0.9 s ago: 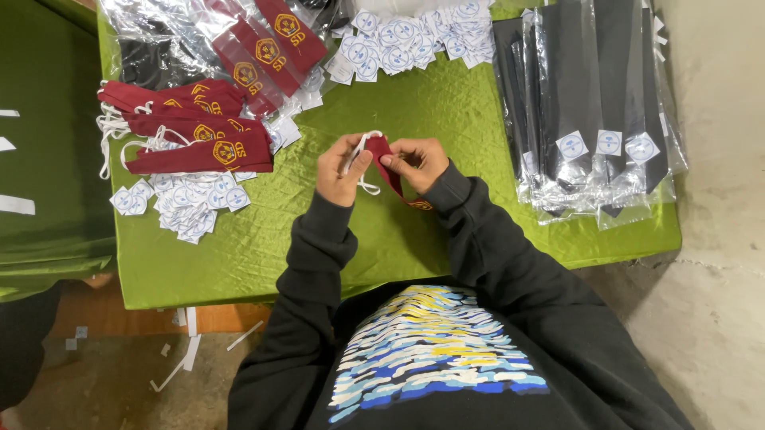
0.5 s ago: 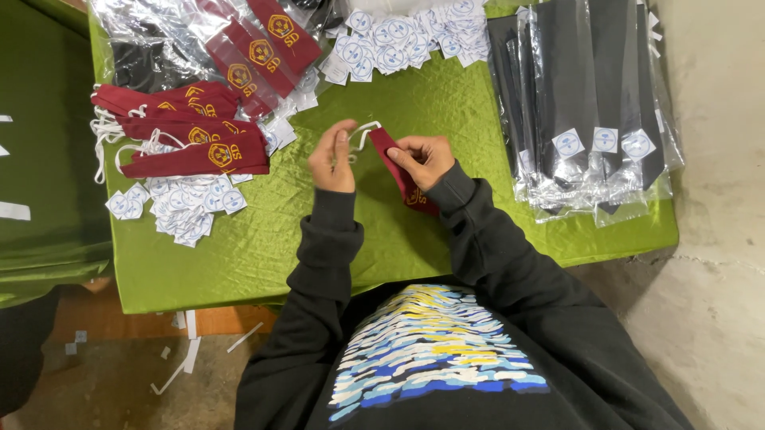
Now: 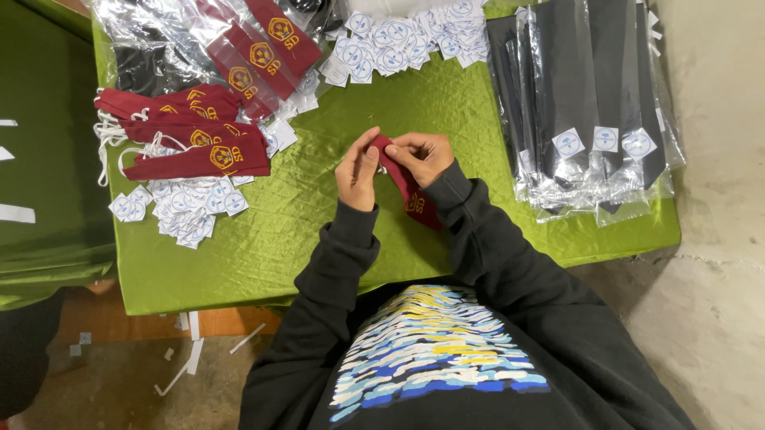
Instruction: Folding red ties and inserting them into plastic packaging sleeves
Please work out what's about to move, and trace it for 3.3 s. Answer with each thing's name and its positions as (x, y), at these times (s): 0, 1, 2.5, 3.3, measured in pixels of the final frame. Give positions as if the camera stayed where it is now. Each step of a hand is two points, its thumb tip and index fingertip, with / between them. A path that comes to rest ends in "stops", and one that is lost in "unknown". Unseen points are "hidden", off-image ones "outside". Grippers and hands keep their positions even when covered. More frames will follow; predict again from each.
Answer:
left hand: (375, 149)/(376, 130) (401, 194)/(396, 177) (423, 213)/(412, 183) (426, 217)/(414, 181)
right hand: (385, 146)/(386, 147) (405, 121)/(406, 105) (396, 172)/(386, 154) (407, 170)/(401, 141)

